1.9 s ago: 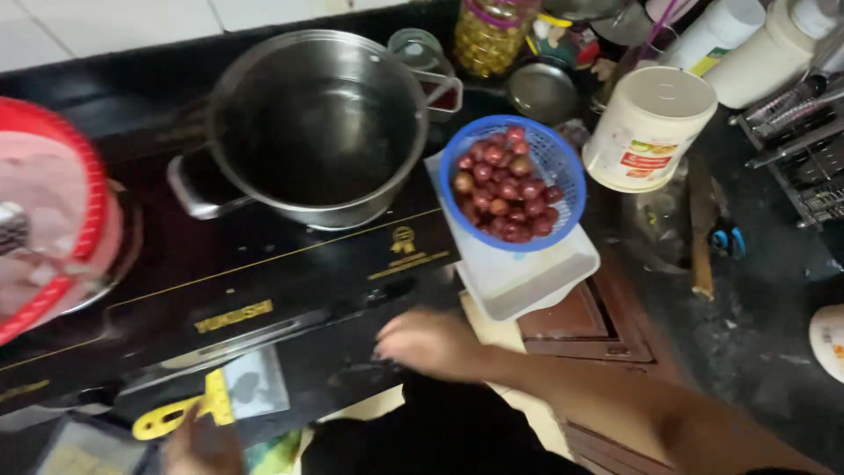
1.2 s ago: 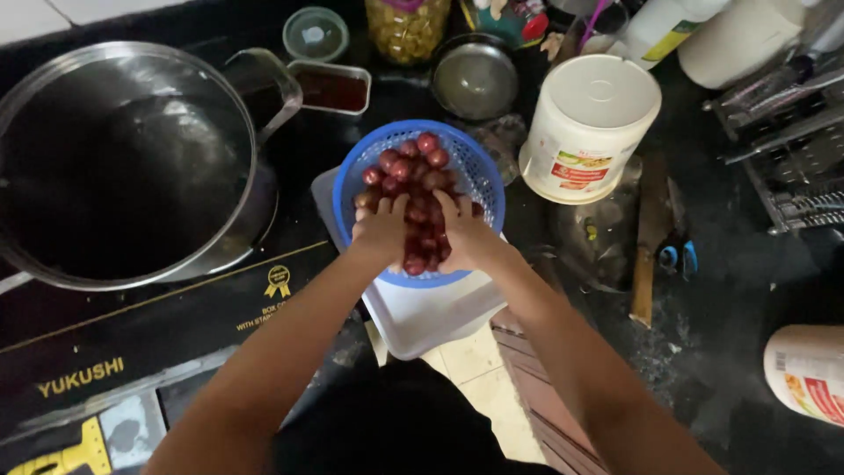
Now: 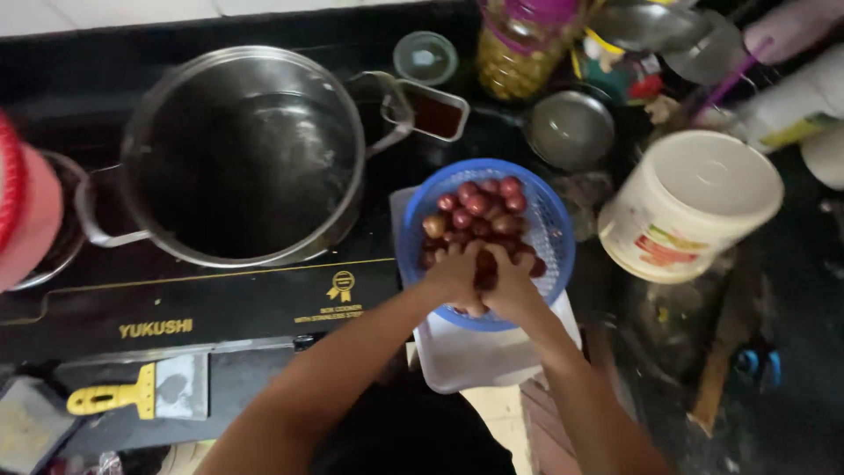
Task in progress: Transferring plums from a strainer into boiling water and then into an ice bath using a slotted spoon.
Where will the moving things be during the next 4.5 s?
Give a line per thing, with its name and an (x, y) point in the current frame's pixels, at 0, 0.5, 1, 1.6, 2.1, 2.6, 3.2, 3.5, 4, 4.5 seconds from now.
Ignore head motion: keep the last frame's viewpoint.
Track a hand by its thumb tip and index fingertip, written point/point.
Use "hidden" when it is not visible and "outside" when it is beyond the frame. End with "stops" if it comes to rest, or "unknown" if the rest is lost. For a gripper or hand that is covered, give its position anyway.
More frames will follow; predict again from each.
blue plastic strainer: (488, 243) (488, 243) (488, 243) (488, 243) (489, 248) (526, 262) (115, 175) (110, 109) (147, 101) (193, 99)
handful of plums: (485, 268) (495, 256) (294, 177) (257, 237) (257, 237) (257, 237) hidden hidden hidden hidden
pile of red plums: (477, 215) (477, 215) (477, 215) (477, 215) (481, 246) (513, 263) (119, 185) (108, 118) (158, 119) (203, 127)
left hand: (475, 316)/(476, 241) (484, 300)/(503, 238) (286, 233)/(289, 176) (60, 286)/(86, 236) (446, 329)/(448, 335) (469, 339)/(485, 315) (35, 311)/(78, 263) (38, 201)/(85, 162) (72, 153)/(126, 135) (103, 127)/(83, 78)
right hand: (469, 289)/(485, 243) (480, 275)/(491, 237) (302, 207)/(284, 150) (354, 189)/(366, 174) (548, 298)/(541, 288) (580, 349)/(579, 318) (257, 281)/(300, 173) (123, 218)/(108, 76) (202, 187)/(209, 111) (237, 185)/(248, 134)

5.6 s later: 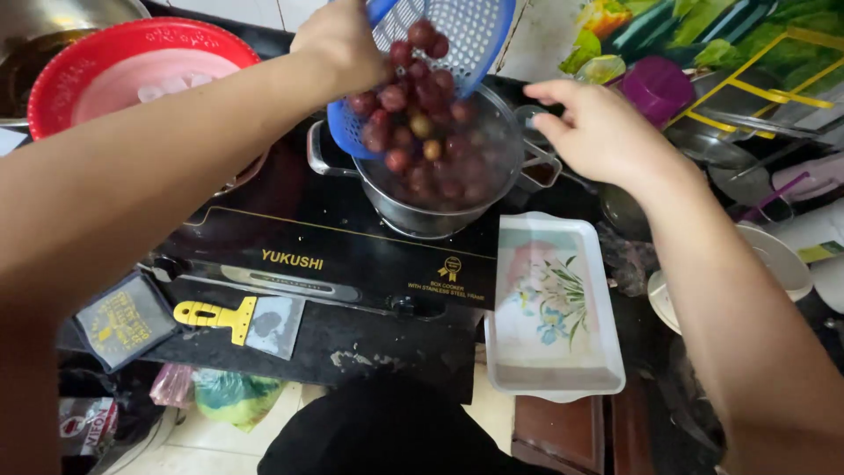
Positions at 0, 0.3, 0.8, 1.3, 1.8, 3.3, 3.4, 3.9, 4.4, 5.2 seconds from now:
blue plastic strainer: (422, 55) (445, 50) (547, 118) (627, 303) (575, 307) stops
metal slotted spoon: (200, 140) (200, 140) (200, 140) (200, 140) (200, 140) (443, 205) (451, 200) (449, 153) (505, 160) (482, 162)
pile of red plums: (417, 125) (435, 157) stops
left hand: (368, 67)/(362, 15) (363, 72)/outside (443, 132)/(558, 75) (500, 264)/(468, 210) (321, 256)/(274, 228) (253, 278)/(253, 244) (278, 259)/(272, 224) (292, 270)/(280, 229) (290, 276)/(282, 221) (288, 275)/(280, 220)
right hand: (533, 126)/(527, 95) (541, 166)/(539, 140) (608, 193)/(661, 137) (668, 369)/(685, 354) (639, 275)/(662, 261) (495, 237)/(491, 217) (503, 233)/(494, 219) (489, 193)/(476, 193) (539, 197)/(527, 197) (522, 215)/(506, 217)

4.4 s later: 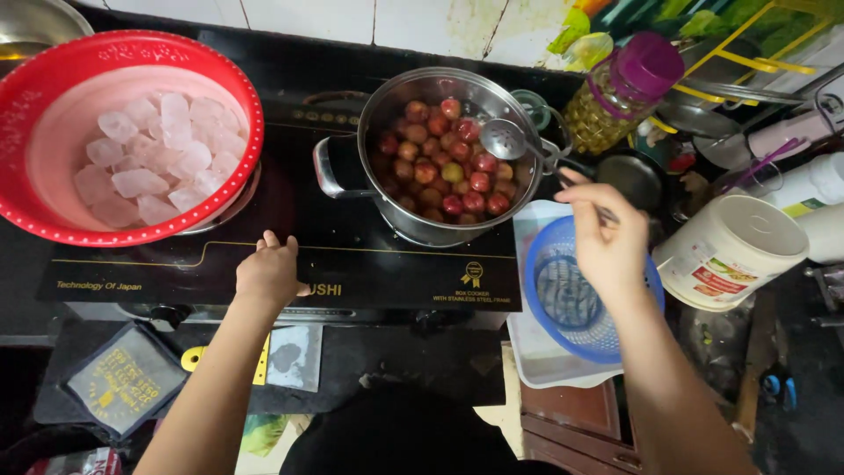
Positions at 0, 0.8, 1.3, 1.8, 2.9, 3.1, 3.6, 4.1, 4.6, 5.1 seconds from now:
metal slotted spoon: (541, 158) (519, 163) (518, 210) (507, 155) (505, 204) (519, 183) (537, 204) (551, 128) (540, 148) (531, 145)
right hand: (575, 193)/(562, 194) (561, 213)/(546, 216) (588, 242)/(575, 246) (544, 198)/(534, 202) (581, 204)/(572, 203) (584, 192)/(576, 191) (619, 197)/(604, 193) (598, 145)/(589, 142) (576, 158)/(566, 157) (556, 170)/(542, 168)

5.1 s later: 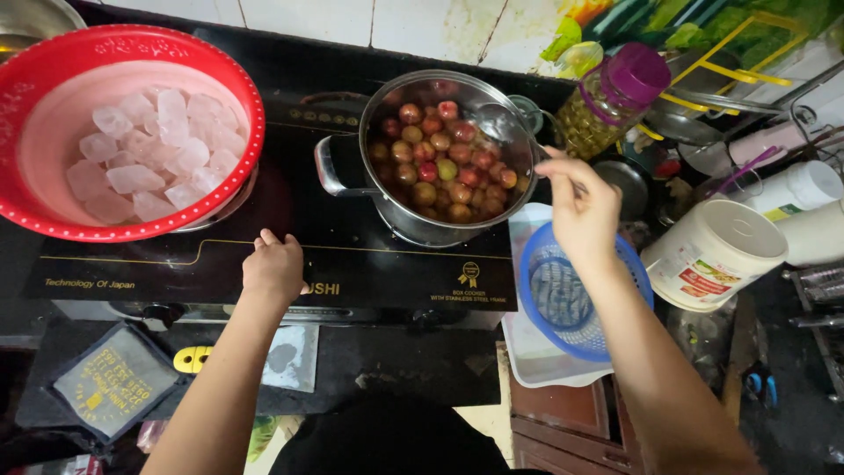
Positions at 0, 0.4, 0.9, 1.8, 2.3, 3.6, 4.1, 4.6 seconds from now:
metal slotted spoon: (530, 145) (499, 135) (452, 139) (500, 147) (511, 154) (511, 142) (534, 188) (480, 214)
right hand: (554, 169)/(541, 167) (535, 170)/(523, 169) (486, 185)/(470, 192) (517, 185)/(508, 190) (527, 176)/(512, 175) (528, 165)/(515, 154) (571, 185)/(560, 169) (522, 232)/(509, 209)

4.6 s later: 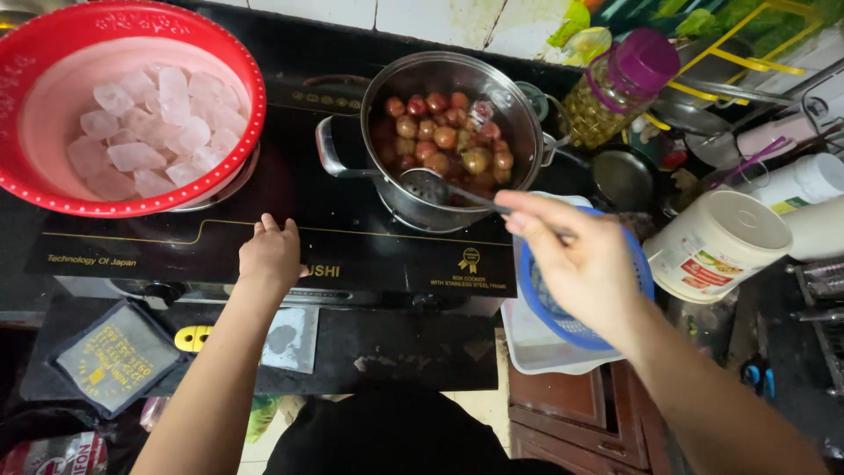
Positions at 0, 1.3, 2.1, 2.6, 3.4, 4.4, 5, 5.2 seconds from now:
metal slotted spoon: (477, 201) (520, 180) (529, 149) (527, 151) (515, 130) (420, 115) (320, 50) (491, 111)
pair of red plums: hidden hidden hidden hidden (454, 116) (360, 94) (84, 137) (84, 137)
left hand: (304, 273)/(287, 219) (440, 313)/(437, 329) (440, 314)/(415, 324) (434, 326)/(425, 327) (179, 238)/(187, 228) (169, 220)/(164, 199) (168, 215)/(163, 191) (169, 215)/(165, 189)
right hand: (519, 219)/(507, 196) (579, 246)/(562, 231) (562, 197)/(552, 182) (538, 193)/(526, 178) (589, 123)/(588, 109) (504, 99)/(499, 84) (375, 107)/(368, 82) (522, 142)/(519, 125)

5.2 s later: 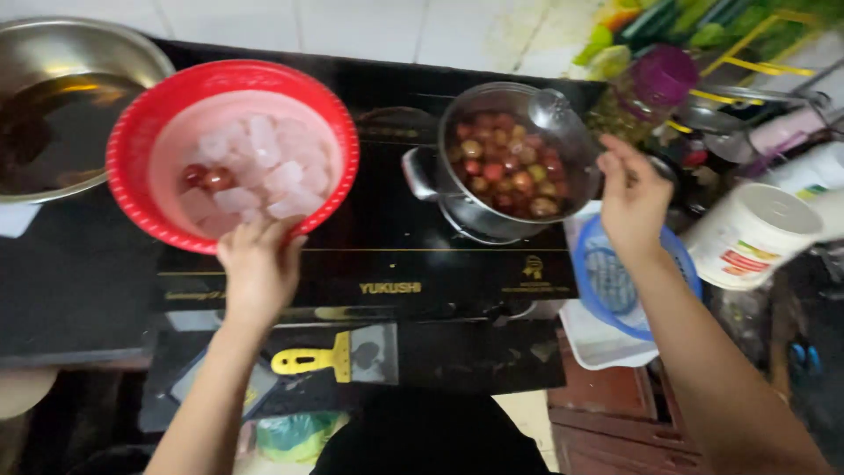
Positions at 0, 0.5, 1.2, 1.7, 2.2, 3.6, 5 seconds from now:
metal slotted spoon: (580, 129) (546, 152) (548, 156) (561, 160) (522, 143) (549, 136) (575, 154)
red basin of ice water: (233, 156) (233, 156) (233, 156) (233, 156) (233, 156) (229, 154) (378, 316)
pair of red plums: (207, 177) (207, 177) (207, 177) (207, 177) (207, 177) (206, 177) (340, 302)
pair of yellow-orange plums: hidden hidden (495, 137) (504, 145) (451, 130) (258, 183) (388, 330)
left hand: (302, 243)/(299, 220) (303, 245)/(299, 226) (303, 243)/(298, 224) (302, 244)/(296, 224) (303, 246)/(298, 224) (254, 234)/(265, 216) (363, 410)/(372, 393)
right hand: (613, 153)/(608, 139) (587, 141)/(579, 130) (622, 151)/(620, 143) (637, 158)/(633, 149) (601, 136)/(595, 125) (582, 139)/(575, 129) (652, 140)/(641, 127)

